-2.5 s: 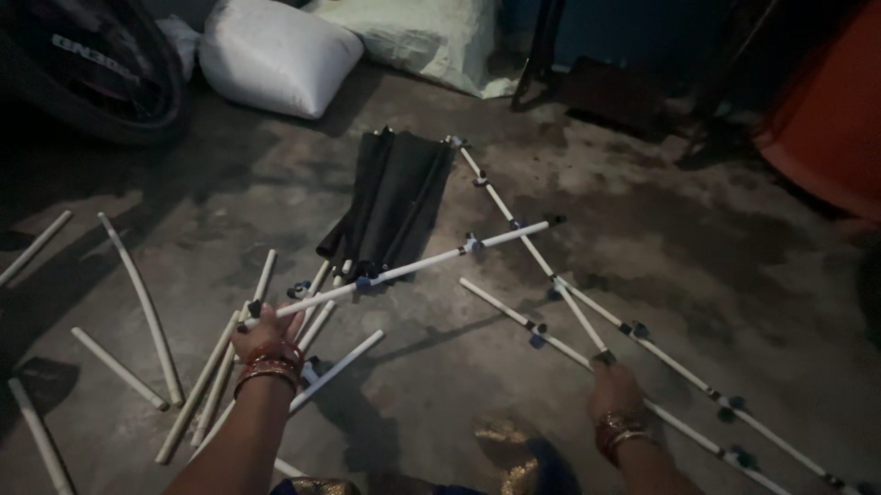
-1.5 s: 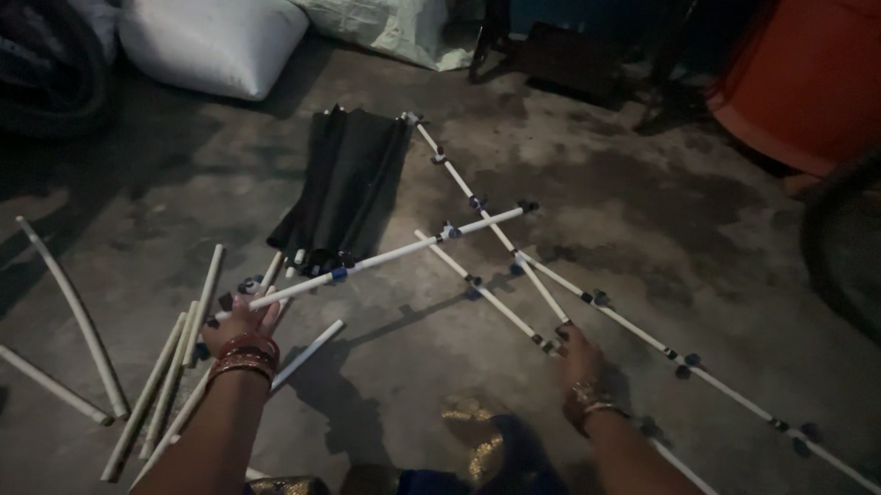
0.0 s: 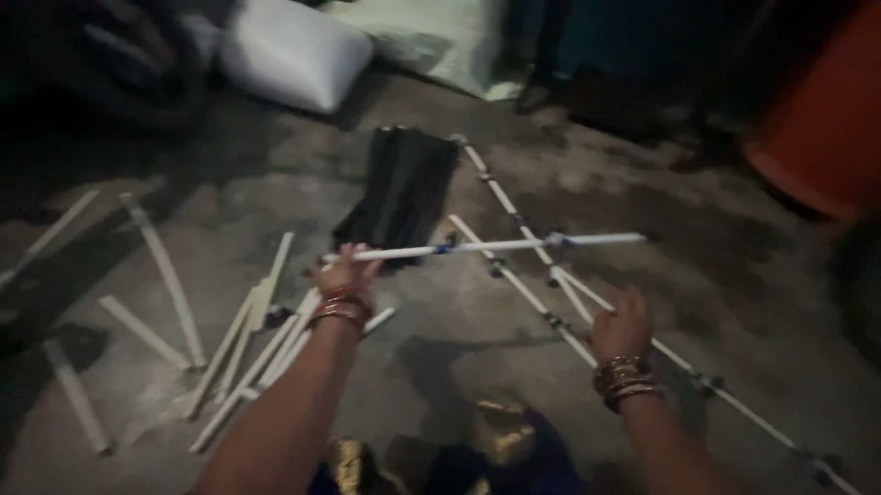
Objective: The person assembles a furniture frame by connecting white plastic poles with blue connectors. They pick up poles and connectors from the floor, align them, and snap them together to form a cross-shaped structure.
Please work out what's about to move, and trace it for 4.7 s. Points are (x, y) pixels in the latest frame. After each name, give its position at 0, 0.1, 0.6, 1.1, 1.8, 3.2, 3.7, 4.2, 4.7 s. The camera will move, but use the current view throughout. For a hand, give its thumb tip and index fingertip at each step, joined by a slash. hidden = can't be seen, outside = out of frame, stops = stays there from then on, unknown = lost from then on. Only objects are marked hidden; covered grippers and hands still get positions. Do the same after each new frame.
white pole assembly with connectors: (489, 246) (523, 245) (505, 262) (402, 294) (376, 274) (382, 278) (394, 281) (405, 287) (410, 292)
short white plastic pole: hidden hidden hidden hidden (318, 421) (308, 403) (253, 290) (262, 295) (275, 303)
left hand: (346, 249)/(325, 258) (365, 240)/(345, 247) (355, 242)/(347, 245) (324, 277)/(311, 270) (277, 340)/(253, 317) (292, 396)/(291, 395) (249, 309)/(268, 280) (270, 303)/(281, 285) (273, 307)/(290, 295)
right hand: (601, 311)/(613, 293) (576, 288)/(589, 265) (510, 258)/(529, 215) (414, 300)/(431, 296) (379, 284)/(390, 284) (388, 285)/(398, 279) (403, 290)/(417, 284) (416, 296)/(428, 292) (424, 297)/(433, 295)

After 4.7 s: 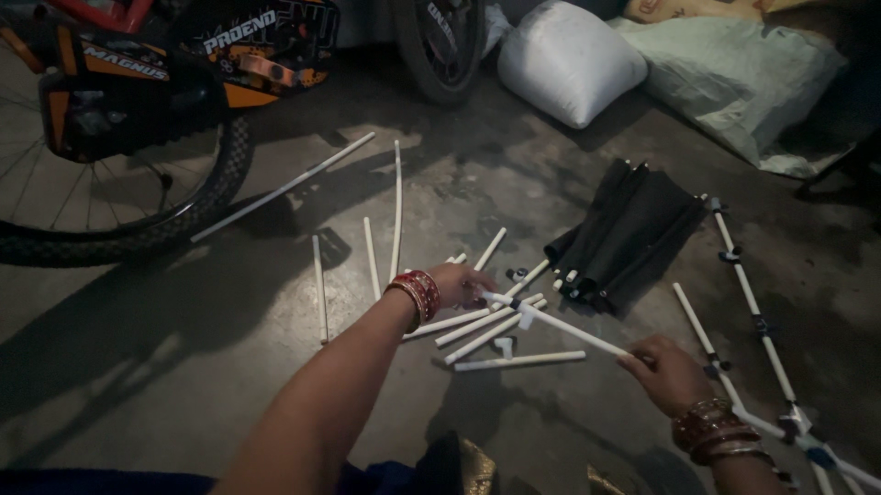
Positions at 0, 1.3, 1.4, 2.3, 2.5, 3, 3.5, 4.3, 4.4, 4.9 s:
white pole assembly with connectors: (606, 346) (617, 373) (621, 368) (649, 382) (647, 385) (643, 384) (651, 397) (676, 408) (681, 409) (691, 409)
short white plastic pole: (490, 296) (486, 286) (506, 284) (540, 288) (535, 288) (536, 293) (540, 308) (558, 316) (560, 321) (565, 316)
blue and white connector: (475, 302) (475, 302) (475, 302) (475, 302) (475, 302) (478, 292) (480, 283) (505, 276) (508, 278) (514, 272)
left hand: (478, 295)/(494, 291) (512, 306)/(516, 299) (506, 293)/(510, 275) (490, 318)/(494, 311) (467, 309)/(473, 293) (468, 299)/(465, 294) (481, 283)/(486, 275) (512, 285)/(509, 281) (517, 286)/(514, 280) (526, 279)/(522, 275)
right hand: (621, 359)/(628, 362) (623, 388)/(631, 394) (631, 386)/(636, 389) (666, 406)/(673, 417) (661, 406)/(669, 416) (662, 411)/(671, 421) (671, 423)/(680, 434) (693, 438)/(704, 442) (703, 438)/(715, 450) (712, 437)/(721, 440)

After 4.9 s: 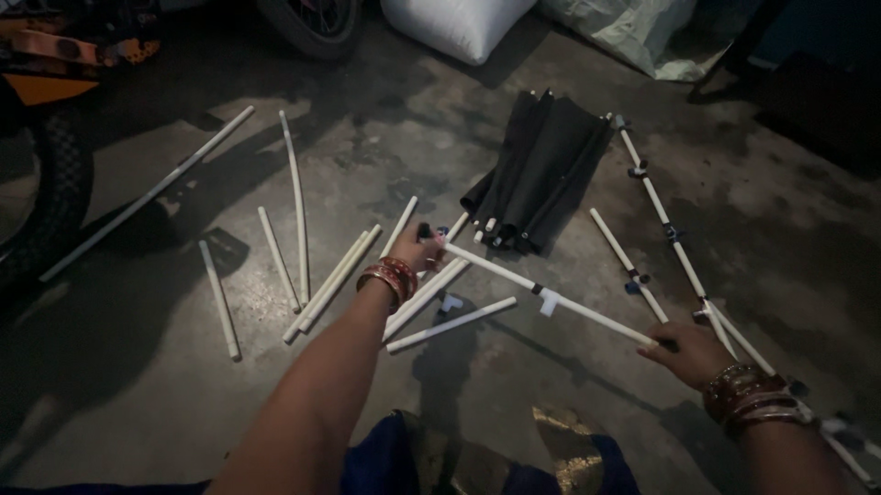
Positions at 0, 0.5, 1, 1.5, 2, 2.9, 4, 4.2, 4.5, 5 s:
white pole assembly with connectors: (619, 329) (615, 325) (612, 323) (602, 324) (607, 320) (609, 316) (607, 320) (617, 327) (635, 345) (660, 370)
short white plastic pole: (490, 267) (488, 266) (487, 269) (480, 267) (478, 269) (482, 262) (502, 239) (520, 243) (558, 255) (592, 265)
blue and white connector: (429, 234) (430, 231) (428, 235) (421, 233) (420, 241) (427, 238) (454, 204) (476, 209) (521, 219) (559, 226)
left hand: (442, 238)/(438, 235) (442, 235)/(436, 234) (433, 233)/(434, 241) (427, 231)/(427, 238) (426, 237)/(424, 243) (422, 216)/(435, 222) (421, 201)/(428, 209) (444, 217)/(449, 227) (474, 247)/(469, 246) (486, 273)/(478, 269)
right hand: (640, 351)/(648, 350) (638, 351)/(646, 346) (637, 348)/(645, 344) (625, 346)/(635, 345) (630, 340)/(640, 337) (638, 339)/(645, 337) (626, 349)/(635, 360) (636, 354)/(641, 363) (654, 375)/(659, 390) (671, 398)/(679, 410)

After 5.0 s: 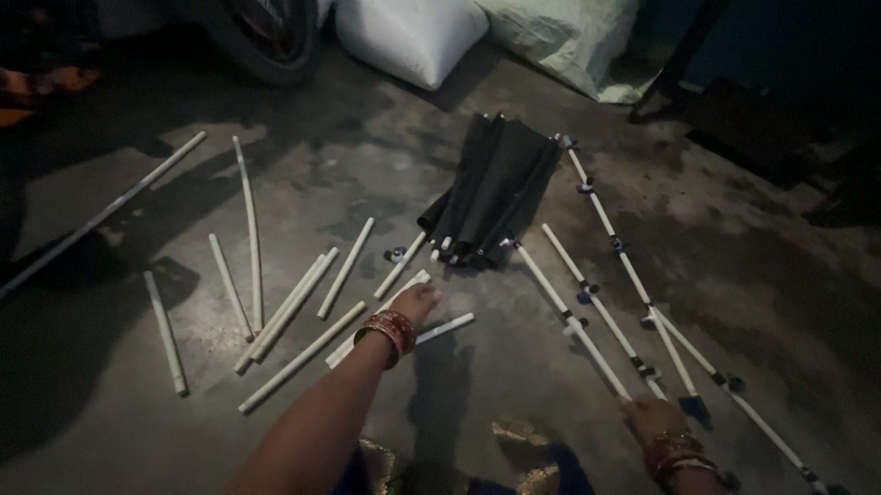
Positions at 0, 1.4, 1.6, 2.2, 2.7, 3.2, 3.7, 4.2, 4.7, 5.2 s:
white pole assembly with connectors: (611, 377) (605, 399) stops
white pole assembly with connectors: (641, 367) (641, 367) (641, 367) (641, 367) (641, 367) (641, 367) (641, 367) (636, 341) (640, 344) (655, 336)
short white plastic pole: (542, 279) (560, 304) stops
blue and white connector: (511, 243) (524, 262) stops
blue and white connector: hidden (455, 278) (529, 259) outside (839, 216) (618, 224) (573, 252) (569, 253) (552, 248) (545, 215)
left hand: (439, 293)/(432, 289) (448, 290)/(460, 267) (515, 264)/(535, 243) outside (811, 219)/(815, 196) (609, 233)/(612, 223) (569, 249)/(577, 241) (567, 259)/(566, 248) (554, 257)/(549, 247) (541, 213)/(542, 209)
right hand: (620, 403)/(630, 414) (574, 345)/(586, 326) (606, 324)/(614, 302) outside outside (724, 322)/(734, 302) (656, 319)/(659, 306) (629, 353)/(634, 336) (633, 354)/(641, 349) (656, 344)/(649, 349)

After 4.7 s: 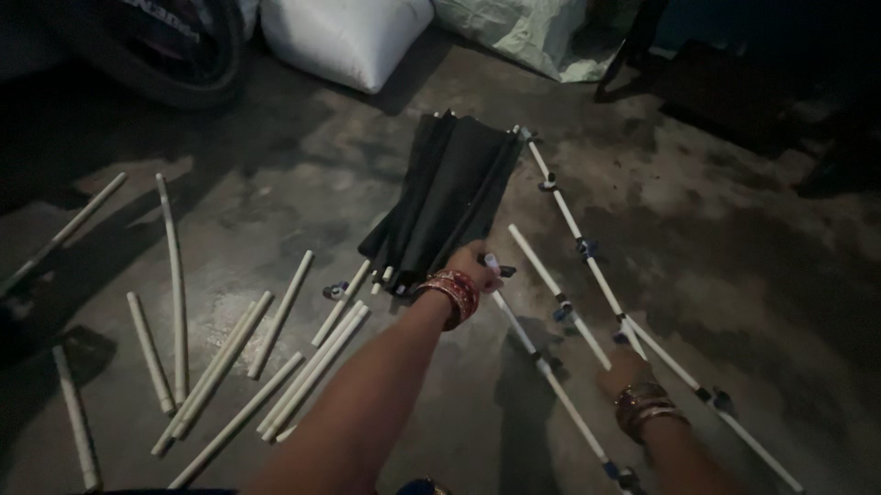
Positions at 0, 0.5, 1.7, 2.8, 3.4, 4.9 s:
white pole assembly with connectors: (606, 363) (612, 346) (629, 361) (628, 370) (630, 369) (643, 417)
white pole assembly with connectors: (706, 396) (706, 396) (706, 396) (706, 396) (706, 396) (754, 446)
blue and white connector: (496, 265) (479, 229) (474, 213) (477, 217) (503, 216) (516, 258)
left hand: (499, 275)/(495, 263) (476, 229)/(478, 224) (461, 218)/(470, 208) (481, 220)/(476, 215) (505, 228)/(496, 197) (330, 263)/(317, 265)
right hand: (603, 370)/(613, 363) (619, 365)/(615, 368) (636, 387)/(644, 416) (638, 394)/(640, 420) (633, 386)/(639, 406) (670, 377)/(679, 380)

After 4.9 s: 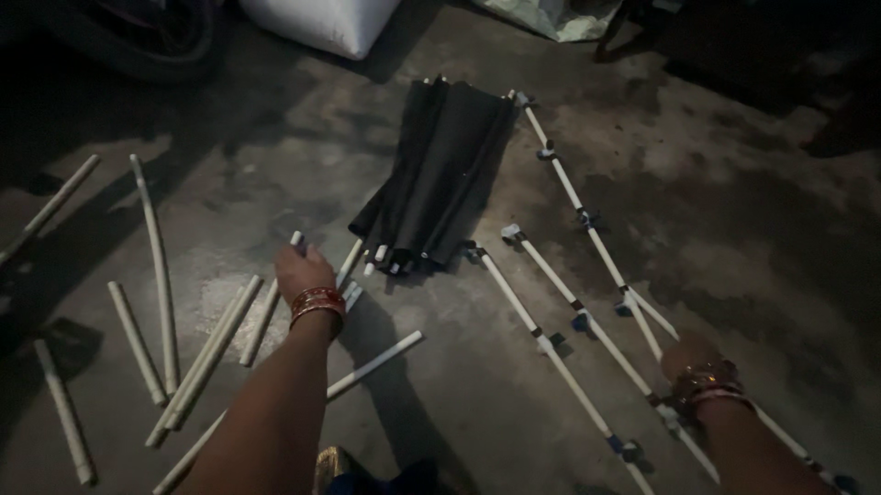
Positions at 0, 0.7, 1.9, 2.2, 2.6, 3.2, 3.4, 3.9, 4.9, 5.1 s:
white pole assembly with connectors: (757, 412) (793, 424) (641, 319) (643, 317) (634, 321) (633, 318) (636, 322) (625, 326) (724, 339) (717, 347)
blue and white connector: hidden (458, 236) (535, 259) (534, 249) (525, 256) (533, 250) (535, 255) (529, 275) (650, 261) (651, 269)
left hand: (314, 249)/(301, 252) (437, 215)/(450, 218) (534, 230)/(537, 239) (525, 236)/(526, 235) (518, 220)/(524, 243) (532, 217)/(525, 238) (537, 225)/(530, 228) (541, 230)/(528, 245) (491, 293)/(485, 274) (487, 299)/(479, 278)
right hand: (675, 351)/(684, 353) (726, 367)/(726, 356) (663, 332)/(634, 303) (655, 326)/(638, 300) (660, 334)/(633, 309) (654, 330)/(636, 314) (653, 331)/(633, 311) (653, 339)/(629, 315) (731, 349)/(727, 336) (727, 351)/(730, 346)

